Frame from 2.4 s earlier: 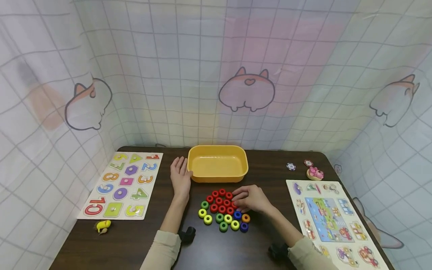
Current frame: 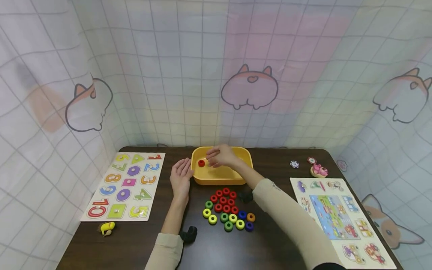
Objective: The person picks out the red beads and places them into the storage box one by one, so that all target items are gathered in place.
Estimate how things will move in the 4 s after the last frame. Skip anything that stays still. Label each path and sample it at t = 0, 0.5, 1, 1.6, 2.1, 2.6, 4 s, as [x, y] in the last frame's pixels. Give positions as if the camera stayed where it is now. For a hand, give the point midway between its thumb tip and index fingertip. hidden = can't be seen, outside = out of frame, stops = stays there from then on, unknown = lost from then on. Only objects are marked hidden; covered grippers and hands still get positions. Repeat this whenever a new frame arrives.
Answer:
red ring bead: [233, 195] [233, 195] [233, 195] [233, 195] [227, 176] [215, 164] [209, 164]
right hand: [207, 157] [222, 178] [231, 190] [232, 189] [228, 169] [215, 157] [225, 179]

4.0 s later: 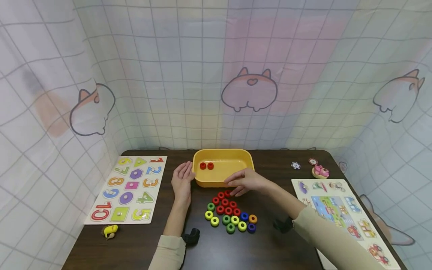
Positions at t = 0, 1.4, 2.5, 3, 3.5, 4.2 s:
red ring bead: [227, 194] [226, 186] [217, 164] stops
right hand: [226, 181] [224, 179] [216, 159] [219, 157] [222, 179] [218, 193]

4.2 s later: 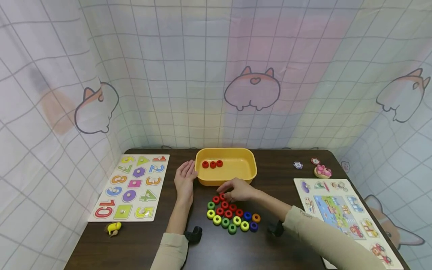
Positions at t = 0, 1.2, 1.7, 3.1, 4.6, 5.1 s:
red ring bead: [223, 196] [227, 161] stops
red ring bead: [233, 208] [233, 208] [233, 208] [234, 207] [232, 161] [232, 163]
right hand: [221, 191] [224, 156] [224, 158] [231, 200] [231, 157] [232, 156]

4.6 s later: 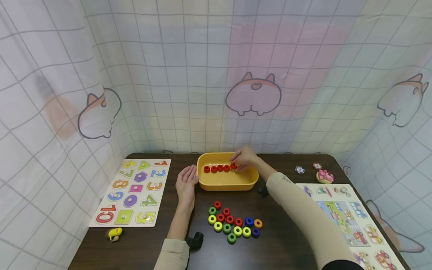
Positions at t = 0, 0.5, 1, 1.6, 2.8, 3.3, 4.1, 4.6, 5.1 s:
red ring bead: [238, 222] [238, 222] [238, 222] [238, 222] [216, 171] [208, 176] stops
red ring bead: [217, 205] [217, 205] [217, 205] [217, 205] [217, 205] [217, 205] [217, 205] [219, 205] [216, 180]
right hand: [232, 161] [234, 160] [234, 186] [234, 214] [215, 166] [207, 170] [213, 192] [216, 199] [215, 175]

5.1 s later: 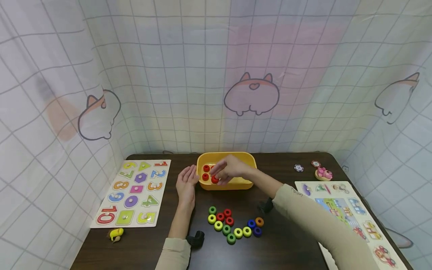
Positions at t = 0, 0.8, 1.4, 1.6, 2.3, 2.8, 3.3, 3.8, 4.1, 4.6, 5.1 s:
red ring bead: [227, 213] [227, 213] [227, 213] [227, 212] [224, 201] [220, 171] [218, 175] stops
red ring bead: [229, 221] [229, 221] [229, 221] [229, 221] [229, 221] [229, 221] [229, 221] [229, 221] [229, 222] [231, 213] [227, 173]
right hand: [214, 174] [212, 168] [223, 198] [225, 204] [223, 194] [219, 167] [220, 169] [225, 195] [227, 213] [227, 204] [226, 169]

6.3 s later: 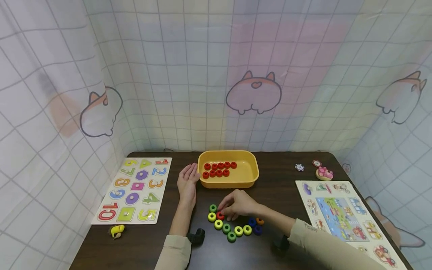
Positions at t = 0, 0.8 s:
red ring bead: [221, 215] [223, 184]
right hand: [220, 207] [221, 179]

